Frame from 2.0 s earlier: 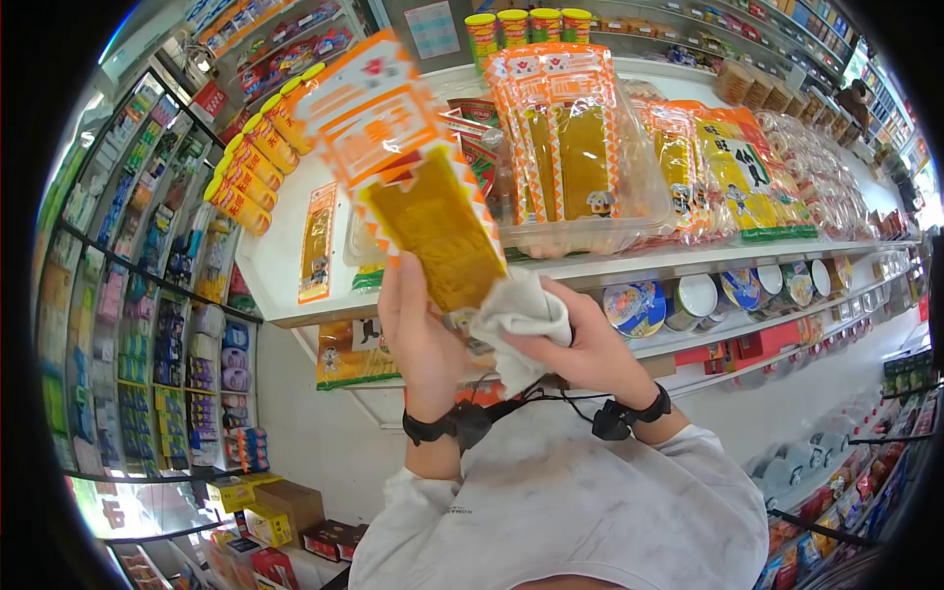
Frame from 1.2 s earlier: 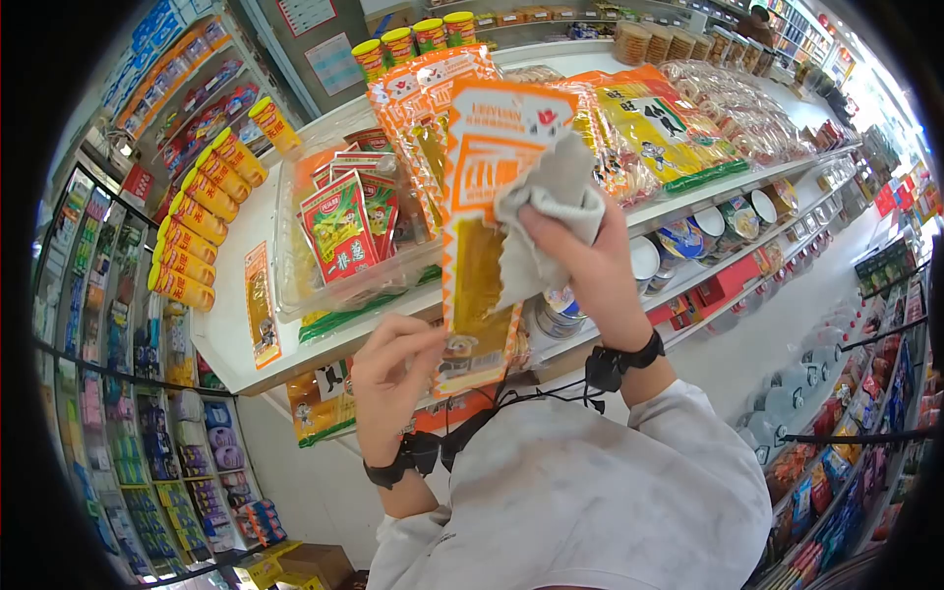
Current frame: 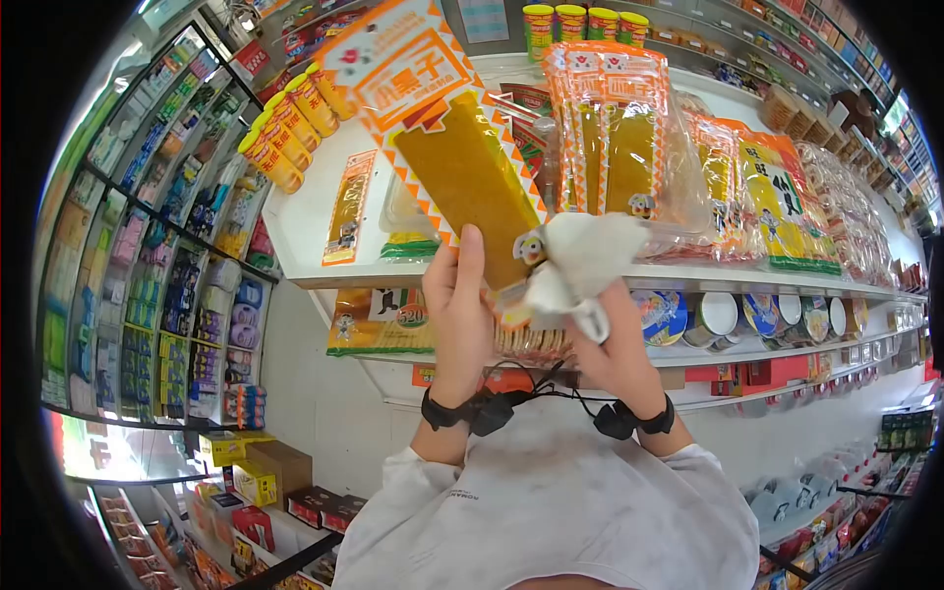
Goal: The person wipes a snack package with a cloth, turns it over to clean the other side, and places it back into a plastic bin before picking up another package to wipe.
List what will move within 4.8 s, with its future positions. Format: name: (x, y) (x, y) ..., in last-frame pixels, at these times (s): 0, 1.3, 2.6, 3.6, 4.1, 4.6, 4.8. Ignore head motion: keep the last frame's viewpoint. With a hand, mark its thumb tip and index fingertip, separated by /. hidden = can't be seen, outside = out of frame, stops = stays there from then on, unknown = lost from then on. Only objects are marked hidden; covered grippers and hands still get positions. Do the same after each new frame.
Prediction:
white cloth: (580, 265) (760, 273) (628, 272) (615, 271) (565, 292) (610, 278) (618, 279)
orange-edged yellow snack packet: (450, 162) (741, 185) stops
orange-edged yellow snack packet: (633, 145) (655, 148) (623, 188) (544, 160) (482, 147) (536, 146) (564, 152)
left hand: (467, 236)/(483, 236) (644, 159)/(616, 132) (569, 281)/(564, 265) (536, 251)/(495, 196) (506, 219)/(530, 199) (563, 244)/(555, 226) (569, 260)/(563, 244)
right hand: (569, 317)/(568, 267) (766, 261)/(771, 256) (614, 267)/(616, 241) (600, 276)/(618, 231) (557, 339)/(557, 291) (589, 283)/(595, 251) (603, 279)/(610, 248)

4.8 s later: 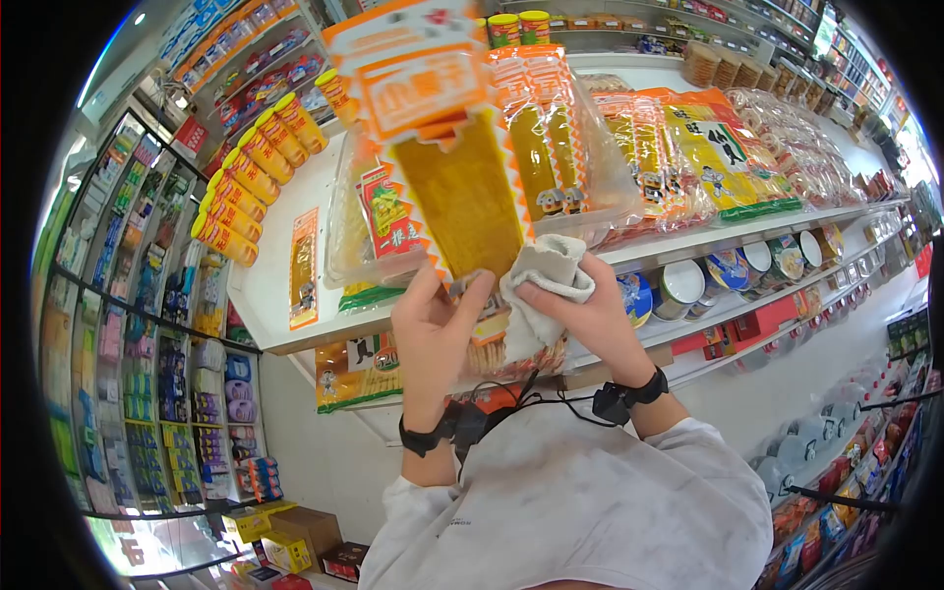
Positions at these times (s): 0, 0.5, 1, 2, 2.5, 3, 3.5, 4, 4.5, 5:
white cloth: (543, 283) (631, 226) (565, 248) (703, 176) (697, 191) (709, 213) (645, 219) (565, 279) (669, 224) (565, 266)
orange-edged yellow snack packet: (454, 177) (563, 269) (460, 184) (685, 111) (649, 145) stops
orange-edged yellow snack packet: hidden hidden hidden hidden (553, 134) (566, 134) (442, 106) (505, 144) (574, 268) (457, 174)
left hand: (487, 278)/(479, 264) (500, 352)/(494, 335) (480, 302)/(448, 255) (504, 177)/(497, 163) (530, 163)/(499, 141) (559, 198)/(540, 194) (425, 179)/(427, 176) (514, 264)/(486, 227) (511, 353)/(512, 325) (475, 286)/(442, 248)
right hand: (526, 288)/(529, 254) (616, 218)/(626, 188) (557, 295)/(565, 240) (690, 171)/(701, 166) (689, 182)/(699, 182) (718, 201)/(725, 192) (679, 234)/(667, 209) (536, 293)/(540, 265) (649, 216)/(651, 188) (551, 280)/(544, 252)

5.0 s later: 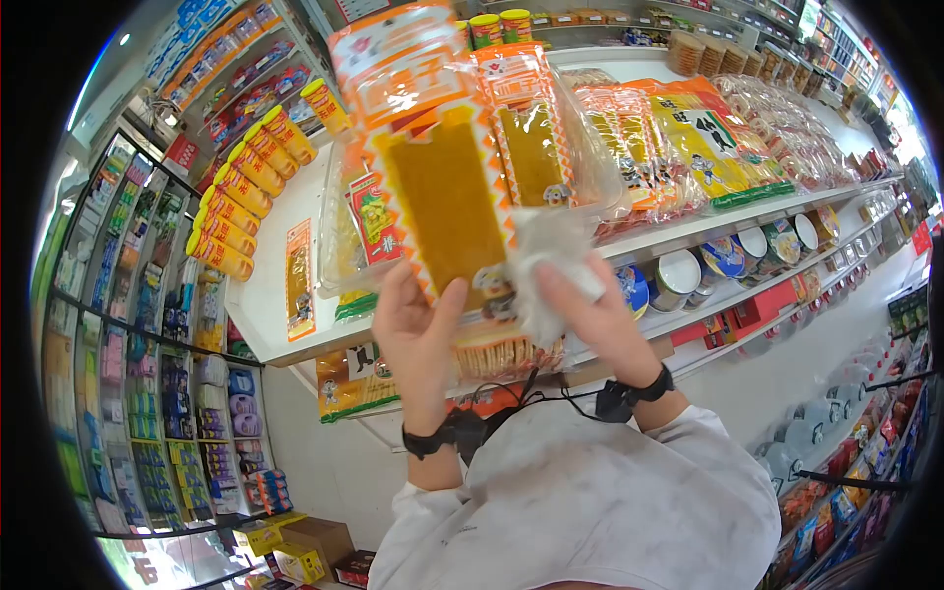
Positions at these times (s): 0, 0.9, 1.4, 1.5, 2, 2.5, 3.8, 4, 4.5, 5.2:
white cloth: (553, 263) (531, 281) (607, 235) (629, 236) (666, 197) (611, 256) (688, 202) (680, 206) (560, 255) (537, 295)
orange-edged yellow snack packet: (440, 177) (415, 165) (568, 235) (574, 254) (398, 203) (561, 188) (636, 145) stops
orange-edged yellow snack packet: hidden hidden hidden hidden hidden hidden (552, 133) (497, 108) (461, 140) (442, 154)
left hand: (463, 287)/(429, 252) (468, 264)/(452, 243) (532, 346)/(519, 329) (520, 359)/(515, 331) (435, 321)/(410, 289) (502, 286)/(484, 233) (545, 172)/(525, 157) (491, 129)/(480, 127) (444, 197)/(428, 186) (452, 248)/(437, 225)
right hand: (538, 277)/(531, 249) (509, 297)/(511, 262) (588, 234)/(593, 199) (610, 220)/(615, 186) (663, 226)/(705, 187) (587, 258)/(595, 230) (694, 195)/(697, 179) (684, 202)/(691, 181) (537, 289)/(539, 232) (523, 316)/(514, 268)

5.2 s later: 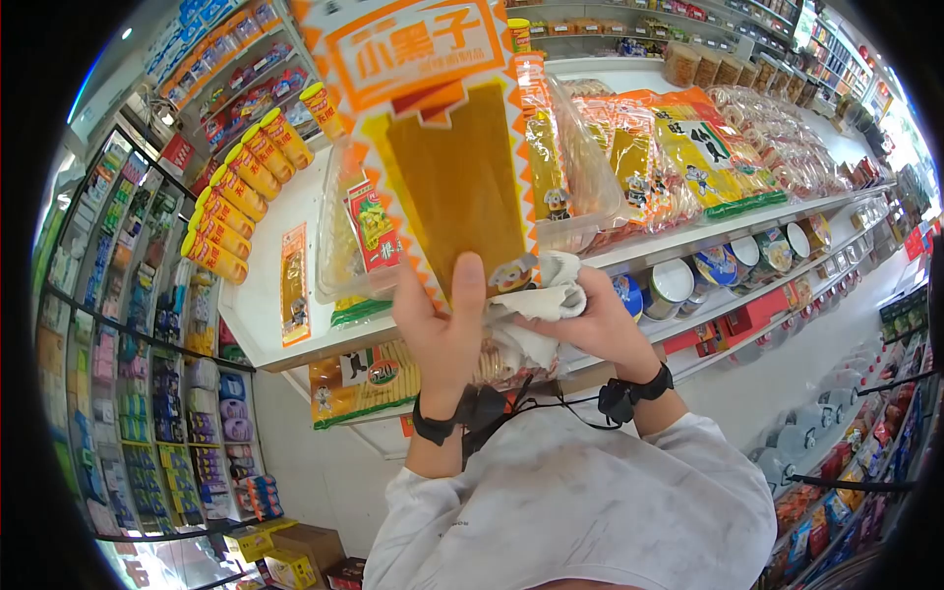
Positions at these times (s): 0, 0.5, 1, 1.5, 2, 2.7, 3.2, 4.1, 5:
white cloth: (538, 302) (557, 294) (654, 211) (525, 304) (518, 275) (577, 288) (662, 227) (533, 277) (682, 200)
orange-edged yellow snack packet: (450, 162) (526, 190) (548, 285) (466, 185) (399, 174) (513, 201) (573, 283) (417, 202) (623, 150)
left hand: (459, 255)/(444, 232) (515, 285)/(489, 276) (500, 342)/(491, 321) (472, 263)/(440, 241) (451, 266)/(466, 269) (507, 305)/(489, 301) (512, 361)/(512, 347) (454, 293)/(463, 303) (543, 175)/(512, 174)
right hand: (525, 324)/(516, 276) (545, 295)/(540, 263) (660, 199)/(656, 181) (514, 318)/(518, 268) (514, 303)/(523, 264) (557, 293)/(557, 266) (655, 211)/(656, 184) (514, 313)/(518, 263) (681, 185)/(695, 181)

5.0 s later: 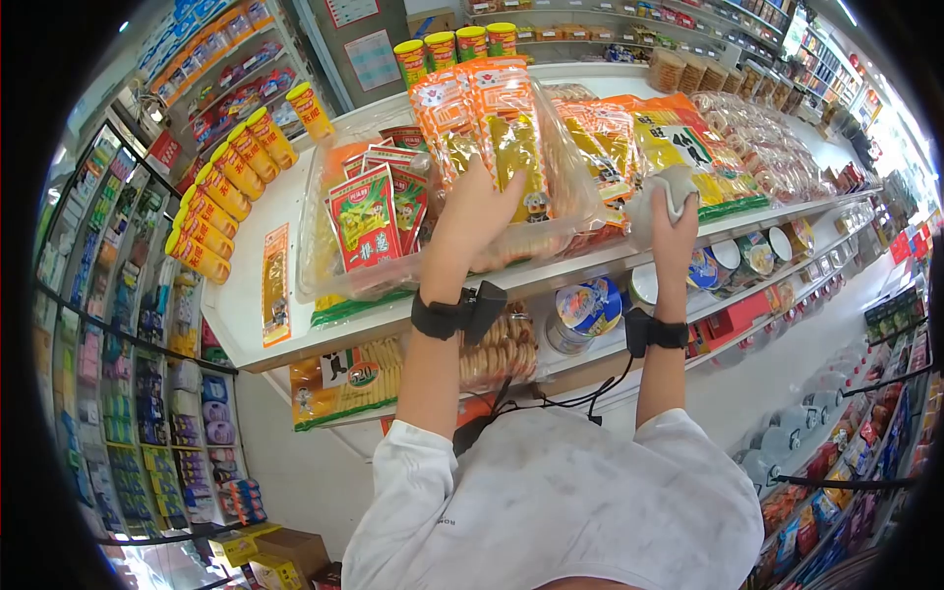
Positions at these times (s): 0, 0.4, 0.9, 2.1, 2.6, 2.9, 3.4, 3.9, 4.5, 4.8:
white cloth: (661, 202) (670, 207) (587, 214) (591, 204) (480, 276) (496, 284) (531, 272) (651, 204) (487, 282) (505, 287)
orange-edged yellow snack packet: (513, 145) (538, 137) (423, 132) (390, 212) (370, 175) (378, 194) (446, 167) (547, 288) (410, 169) (407, 183)
left hand: (521, 177)/(491, 175) (534, 192)/(513, 180) (409, 192)/(418, 189) (415, 304)/(406, 283) (445, 286)/(424, 257) (407, 254)/(411, 245) (468, 277)/(459, 265) (457, 360)/(455, 344) (445, 296)/(439, 278) (412, 272)/(439, 268)
right hand: (660, 187)/(674, 183) (682, 205)/(690, 191) (591, 240)/(591, 207) (620, 203)/(606, 177) (481, 323)/(478, 267) (494, 304)/(488, 264) (517, 278)/(518, 245) (653, 191)/(652, 170) (472, 326)/(464, 275) (494, 302)/(500, 253)

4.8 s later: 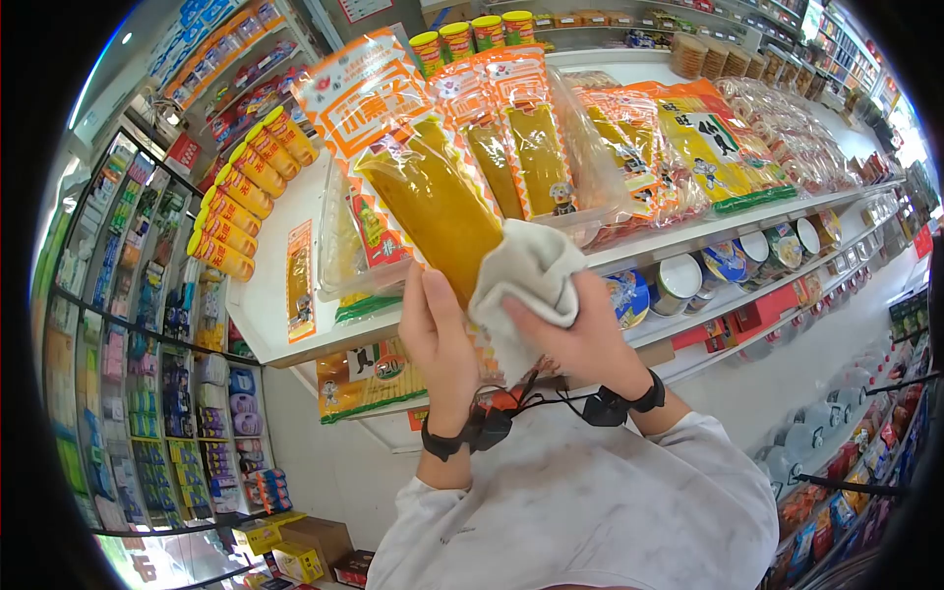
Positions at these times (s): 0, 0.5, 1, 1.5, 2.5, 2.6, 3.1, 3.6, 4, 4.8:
white cloth: (527, 288) (695, 188) (691, 211) (681, 219) (643, 231) (665, 220) (536, 286) (539, 274) (542, 304) (709, 184)
orange-edged yellow snack packet: (420, 184) (687, 108) (637, 144) stops
orange-edged yellow snack packet: hidden (541, 139) (543, 136) (428, 113) (553, 296) (553, 300) (427, 186) (388, 207) (394, 208) (581, 272)
left hand: (430, 274)/(459, 269) (508, 142)/(494, 126) (552, 160)/(520, 144) (416, 147)/(433, 151) (529, 350)/(519, 328) (524, 351)/(513, 325) (450, 266)/(416, 243) (403, 269)/(428, 264) (464, 287)/(462, 278) (522, 335)/(513, 327)
right hand: (516, 304)/(522, 252) (698, 177)/(705, 173) (697, 201)/(703, 195) (711, 226)/(693, 204) (653, 208)/(653, 187) (684, 199)/(681, 178) (523, 296)/(529, 260) (531, 308)/(525, 269) (527, 312)/(523, 281) (709, 173)/(723, 151)

